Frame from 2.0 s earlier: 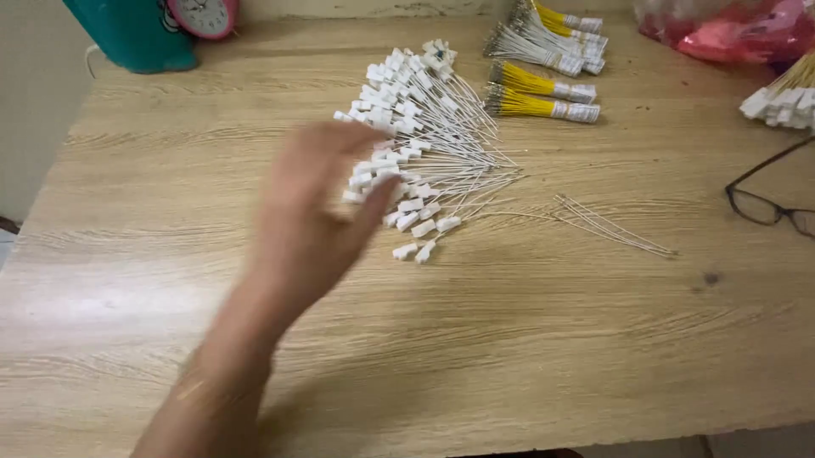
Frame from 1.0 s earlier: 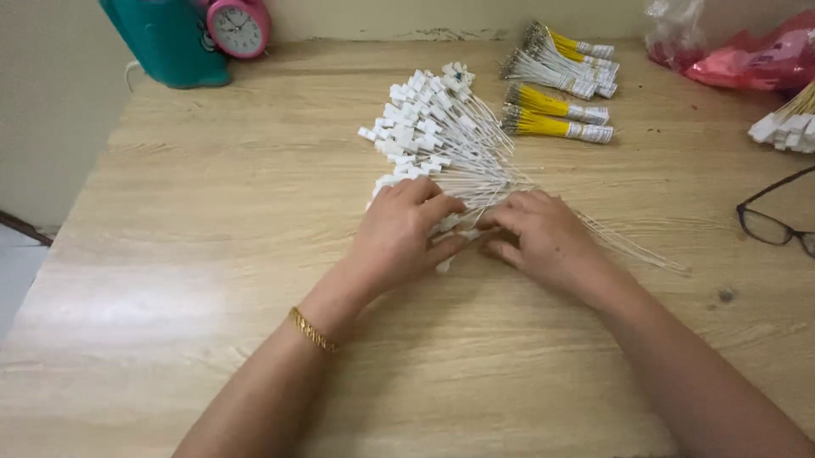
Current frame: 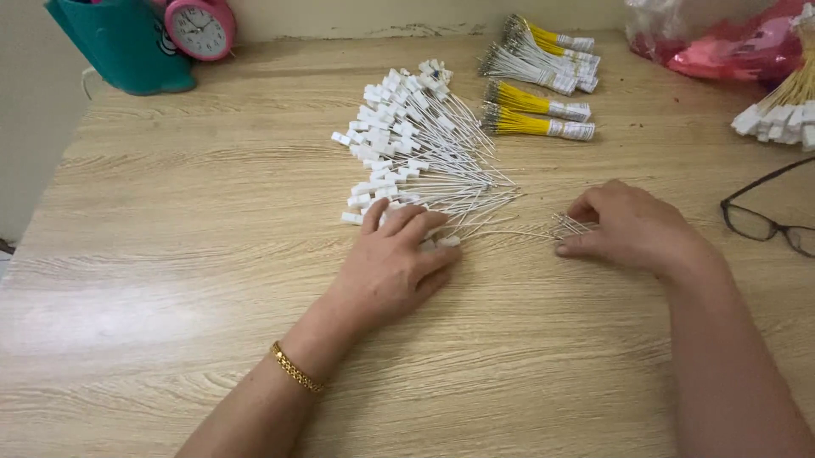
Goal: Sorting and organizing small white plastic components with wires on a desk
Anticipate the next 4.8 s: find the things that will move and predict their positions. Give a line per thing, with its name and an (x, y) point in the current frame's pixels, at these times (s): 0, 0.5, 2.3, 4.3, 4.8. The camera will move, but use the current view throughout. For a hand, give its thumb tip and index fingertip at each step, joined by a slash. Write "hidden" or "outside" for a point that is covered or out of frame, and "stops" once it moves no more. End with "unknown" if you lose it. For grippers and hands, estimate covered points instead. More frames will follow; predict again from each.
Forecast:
clear plastic bag of white connectors: hidden hidden (99, 370) outside outside
small bunch of loose white wires: (576, 229) (565, 234) hidden (615, 267) (615, 267)
left hand: (453, 273)/(455, 257) (395, 223)/(392, 198) (128, 428)/(114, 423) unknown
right hand: (561, 251)/(574, 227) (571, 242)/(588, 250) (347, 373)/(332, 339) outside outside

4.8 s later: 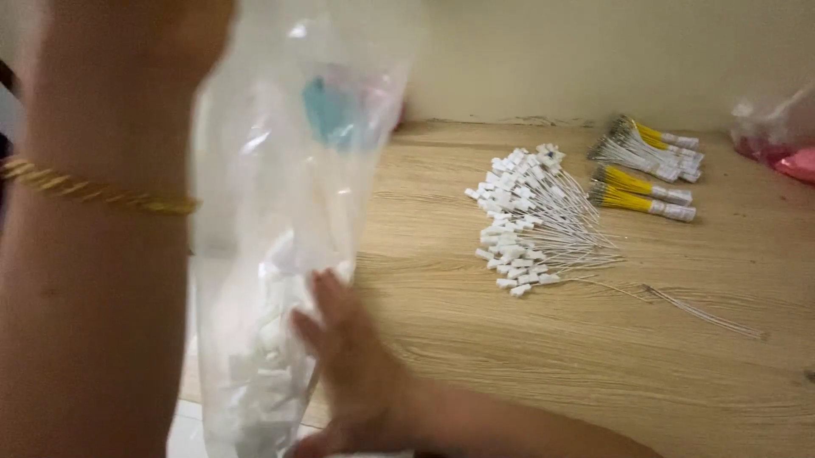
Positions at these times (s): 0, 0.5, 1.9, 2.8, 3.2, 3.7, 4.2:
clear plastic bag of white connectors: (283, 242) (358, 190) (267, 211) (279, 200) (264, 219) (252, 234) (244, 258)
right hand: (287, 442)/(309, 306) (334, 245)/(308, 194) (418, 193)/(416, 182) (431, 155)/(431, 168) (427, 174)/(426, 172) (391, 253)/(381, 256) (313, 342)/(281, 307)

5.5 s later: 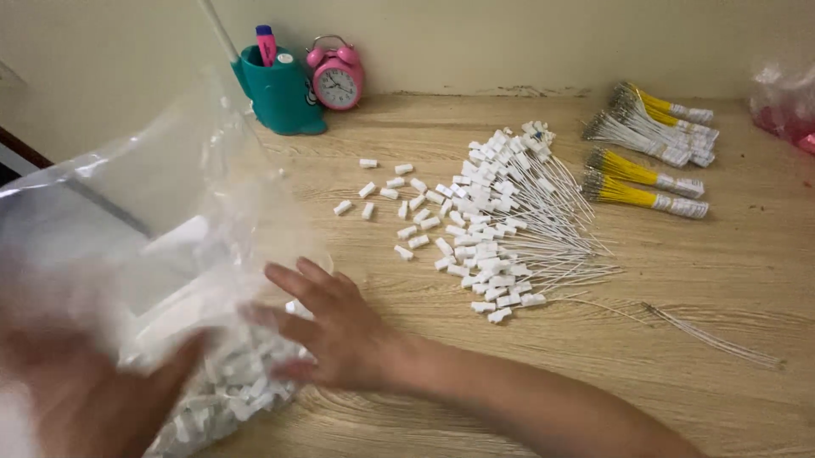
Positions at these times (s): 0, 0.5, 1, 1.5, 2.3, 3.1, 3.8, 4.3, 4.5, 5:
clear plastic bag of white connectors: (159, 286) (69, 325) hidden hidden hidden hidden hidden hidden hidden hidden
small bunch of loose white wires: (707, 336) (707, 336) (707, 336) (707, 336) (707, 336) (707, 336) (707, 336) (707, 336) (707, 336) (663, 310)
handful of loose white connectors: (397, 204) (397, 204) (397, 204) (397, 204) (410, 194) (400, 219) (388, 240) (382, 249) stops
left hand: (193, 332)/(99, 275) (126, 333)/(129, 333) unknown
right hand: (278, 369)/(254, 305) (349, 310)/(335, 287) (546, 239)/(538, 226) (542, 243)/(534, 225) (546, 247)/(544, 223) (532, 260)/(531, 235) (540, 256)/(538, 239) (593, 237)/(586, 216) (644, 286)/(636, 263) (644, 319)/(659, 302)

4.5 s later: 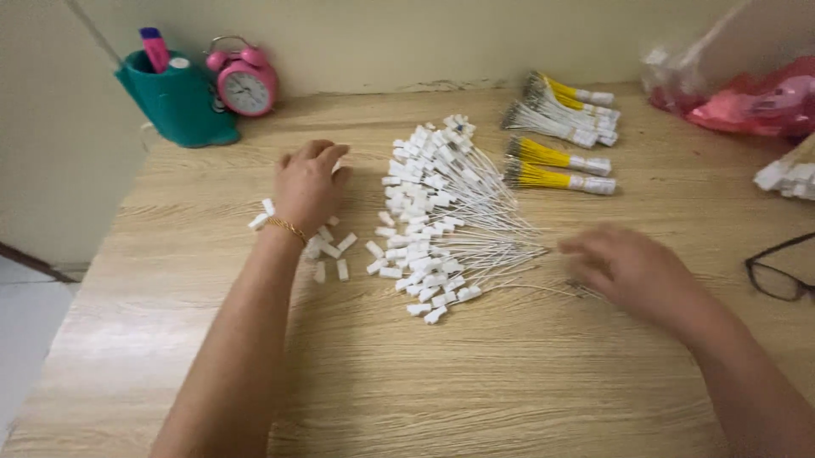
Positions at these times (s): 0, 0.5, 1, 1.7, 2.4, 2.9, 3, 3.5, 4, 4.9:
small bunch of loose white wires: (581, 293) (592, 287) (605, 282) (416, 241) (440, 227) (438, 226) (434, 224) (439, 229) (428, 236) (439, 230)
single white plastic connector: hidden hidden hidden (353, 215) (416, 208) (426, 202) (426, 201) (410, 212) (414, 206) (424, 205)
left hand: (352, 170)/(351, 153) (328, 199)/(341, 195) (362, 251)/(365, 232) (361, 240)/(364, 206) (419, 209)/(417, 196) (428, 199)/(429, 201) (426, 200)/(429, 204) (415, 219)/(419, 188) (409, 206)/(412, 187) (422, 211)/(424, 195)
right hand: (569, 264)/(561, 244) (573, 296)/(585, 278) (611, 264)/(617, 279) (435, 211)/(434, 220) (444, 209)/(445, 216) (444, 209)/(443, 210) (445, 203)/(444, 204) (448, 207)/(449, 203) (443, 205)/(442, 210) (449, 206)/(447, 204)

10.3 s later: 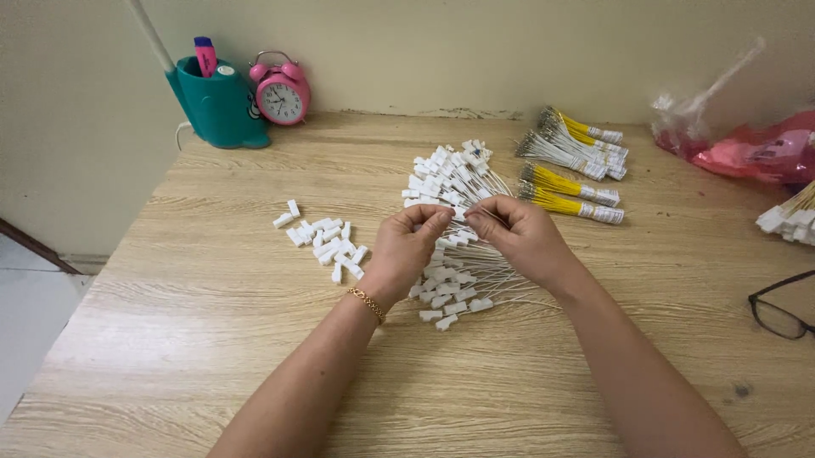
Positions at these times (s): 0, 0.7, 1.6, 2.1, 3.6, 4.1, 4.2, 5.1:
single white plastic connector: (451, 215) (432, 213) (441, 210) (440, 212) (449, 216) stops
left hand: (448, 214)/(451, 212) (439, 221)/(440, 201) (432, 206)/(439, 203) (433, 204)/(437, 212) (436, 210)/(444, 206) stops

